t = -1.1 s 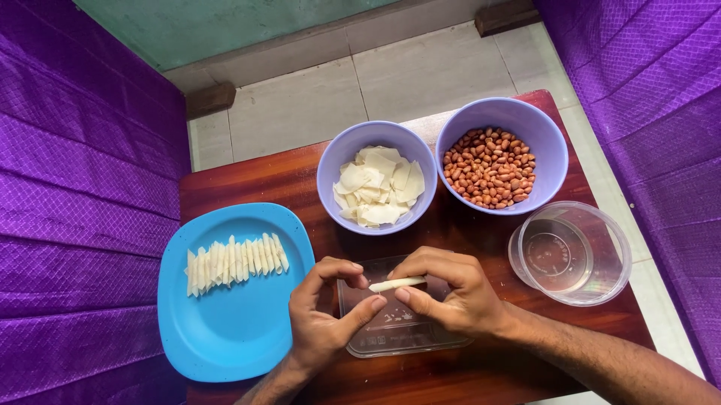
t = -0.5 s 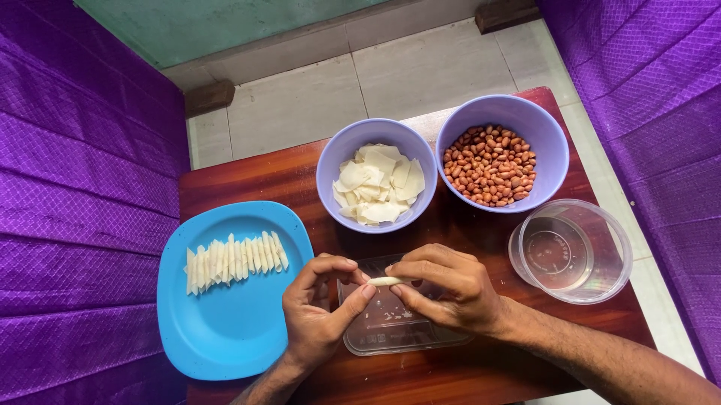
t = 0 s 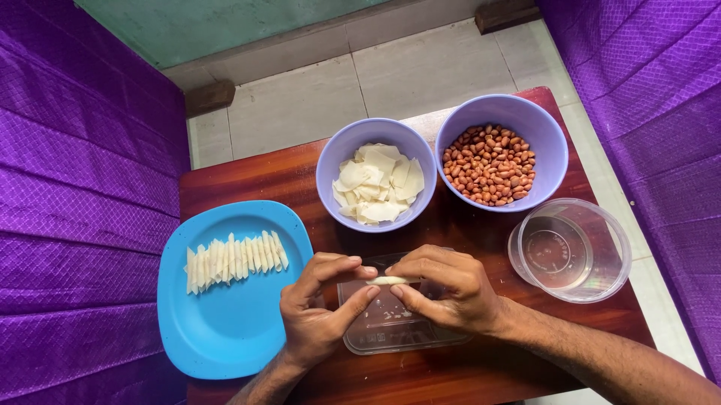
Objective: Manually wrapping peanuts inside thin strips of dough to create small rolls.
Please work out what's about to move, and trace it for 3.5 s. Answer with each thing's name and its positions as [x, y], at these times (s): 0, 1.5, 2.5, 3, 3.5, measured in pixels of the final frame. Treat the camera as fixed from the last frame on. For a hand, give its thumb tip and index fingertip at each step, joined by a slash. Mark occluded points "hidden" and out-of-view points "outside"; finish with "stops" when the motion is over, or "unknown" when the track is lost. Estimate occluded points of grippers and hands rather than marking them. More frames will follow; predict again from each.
small white dough roll: [391, 280] [393, 287] [368, 320] hidden hidden
left hand: [376, 287]/[358, 261] [376, 285]/[368, 267] [353, 323]/[355, 325] [214, 291]/[209, 290] [234, 284]/[225, 278]
right hand: [392, 288]/[390, 275] [389, 291]/[392, 281] [376, 320]/[372, 320] [271, 287]/[269, 280] [241, 239]/[240, 240]

